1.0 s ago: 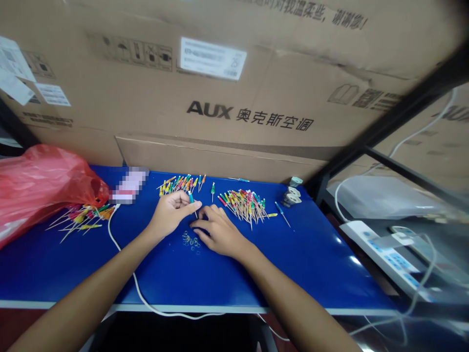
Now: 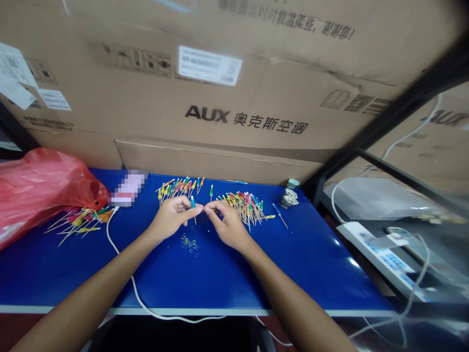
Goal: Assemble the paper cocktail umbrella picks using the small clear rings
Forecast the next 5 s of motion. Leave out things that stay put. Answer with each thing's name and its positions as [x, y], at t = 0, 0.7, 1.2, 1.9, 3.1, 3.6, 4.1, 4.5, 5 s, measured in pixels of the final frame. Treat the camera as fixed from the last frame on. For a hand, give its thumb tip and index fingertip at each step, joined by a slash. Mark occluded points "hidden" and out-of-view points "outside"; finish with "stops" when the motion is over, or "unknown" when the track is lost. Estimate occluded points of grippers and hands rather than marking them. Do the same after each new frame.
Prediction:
teal paper umbrella pick: [193, 204] [203, 216] [203, 217] [208, 206] [207, 207] [241, 190] hidden hidden hidden
left hand: [200, 208]/[189, 211] [207, 224]/[203, 224] [207, 224]/[202, 224] [207, 220]/[207, 224] [206, 217]/[201, 220] [199, 211]/[202, 209] [200, 213]/[203, 212] [200, 210]/[202, 211] [196, 207]/[199, 209]
right hand: [207, 208]/[205, 212] [211, 209]/[207, 210] [207, 211]/[205, 210] [210, 208]/[208, 206] [204, 214]/[204, 217] [239, 192]/[240, 186] [237, 199]/[235, 198] [231, 199]/[226, 196] [204, 194]/[203, 187]

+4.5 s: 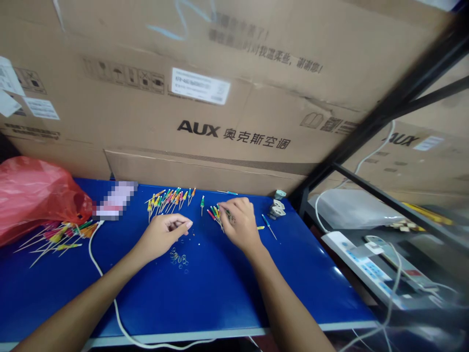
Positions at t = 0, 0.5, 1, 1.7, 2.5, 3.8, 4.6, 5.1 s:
orange paper umbrella pick: hidden hidden hidden [182, 205] [192, 210] [190, 210] stops
left hand: [190, 223]/[192, 223] [186, 220]/[189, 222] [187, 221]/[190, 225] [184, 212]/[185, 209] [188, 222]/[191, 221] [186, 221]/[187, 216] [183, 221]/[185, 214] [185, 221]/[188, 216]
right hand: [221, 211]/[216, 208] [195, 206]/[193, 199] [192, 205]/[191, 206] [190, 226]/[183, 224] [190, 218]/[191, 222] [199, 214]/[197, 217] stops

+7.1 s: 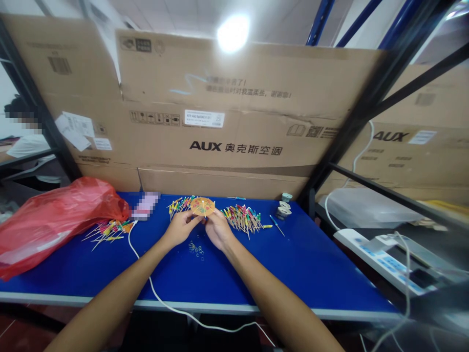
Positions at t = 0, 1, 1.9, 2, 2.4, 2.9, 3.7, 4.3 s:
orange paper umbrella pick: [203, 207] [203, 204] [196, 216] [195, 216] [191, 212] [191, 212] [186, 206] [190, 206]
left hand: [203, 216]/[206, 215] [204, 214]/[206, 216] [194, 205]/[196, 203] [194, 204]/[194, 205] [191, 202]/[186, 207] [193, 205]/[189, 207] [191, 204]/[185, 209] [196, 209]/[187, 212]
right hand: [204, 209]/[202, 204] [203, 207]/[203, 208] [195, 217]/[196, 218] [195, 217]/[196, 219] [192, 222]/[195, 221] [195, 220]/[193, 224] [204, 236]/[197, 235] [204, 217]/[201, 218]

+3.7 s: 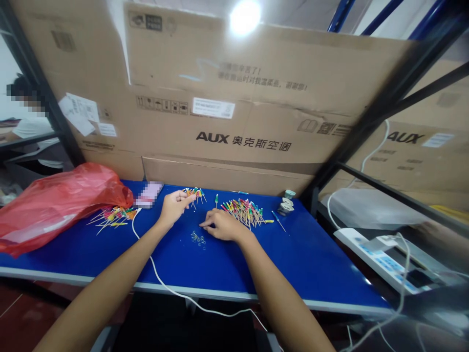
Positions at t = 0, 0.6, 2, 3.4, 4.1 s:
orange paper umbrella pick: [191, 197] [194, 197] [200, 209] [209, 198] [208, 198]
left hand: [195, 195]/[189, 200] [200, 200]/[191, 203] [207, 212]/[199, 212] [206, 210]/[205, 211] [207, 211]/[205, 211]
right hand: [206, 227]/[200, 226] [208, 208]/[205, 209] [203, 206]/[202, 204] [208, 201]/[204, 205] [207, 202]/[204, 205]

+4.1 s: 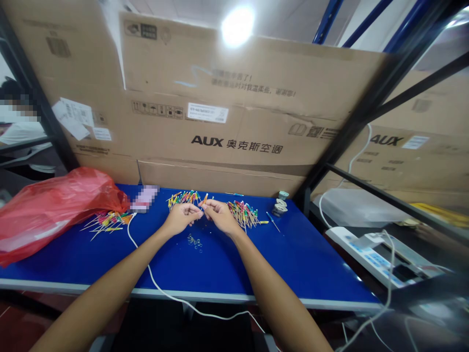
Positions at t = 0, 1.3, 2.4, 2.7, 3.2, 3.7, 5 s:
orange paper umbrella pick: [204, 200] [241, 203] hidden hidden hidden hidden hidden
orange paper umbrella pick: hidden hidden hidden hidden [196, 191] [203, 200] [203, 198]
left hand: [203, 214]/[201, 214] [201, 216]/[203, 213] [196, 217]/[191, 208] [195, 212]/[193, 202] [187, 197]/[189, 192] [204, 214]/[204, 211] [201, 209]/[201, 209]
right hand: [203, 205]/[200, 207] [241, 203]/[239, 203] [230, 194]/[228, 193] [229, 195]/[227, 194] [216, 199]/[212, 199] [204, 204]/[203, 206] [209, 202]/[208, 207]

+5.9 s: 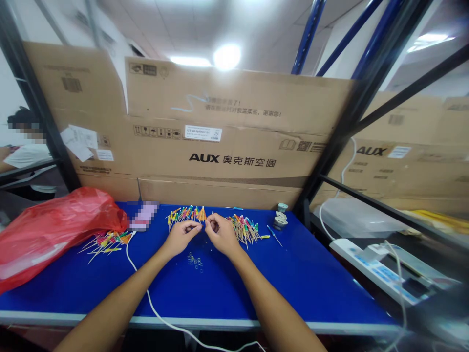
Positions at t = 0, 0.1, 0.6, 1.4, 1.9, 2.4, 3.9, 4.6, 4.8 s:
orange paper umbrella pick: [203, 215] [203, 215] [201, 215] [202, 215] [198, 212] [204, 219] [196, 226] stops
left hand: [201, 227]/[203, 227] [200, 225]/[202, 226] [200, 225]/[202, 227] [201, 225]/[203, 226] [200, 221]/[202, 225] [205, 227]/[210, 228] [195, 214]/[198, 210] [196, 216]/[195, 218] [200, 223]/[199, 223]
right hand: [207, 223]/[207, 226] [209, 222]/[209, 226] [205, 222]/[205, 221] [210, 219]/[210, 224] [202, 220]/[197, 221] [206, 219]/[202, 221] [196, 226]/[196, 231] [194, 233]/[196, 239] [195, 232]/[193, 238]

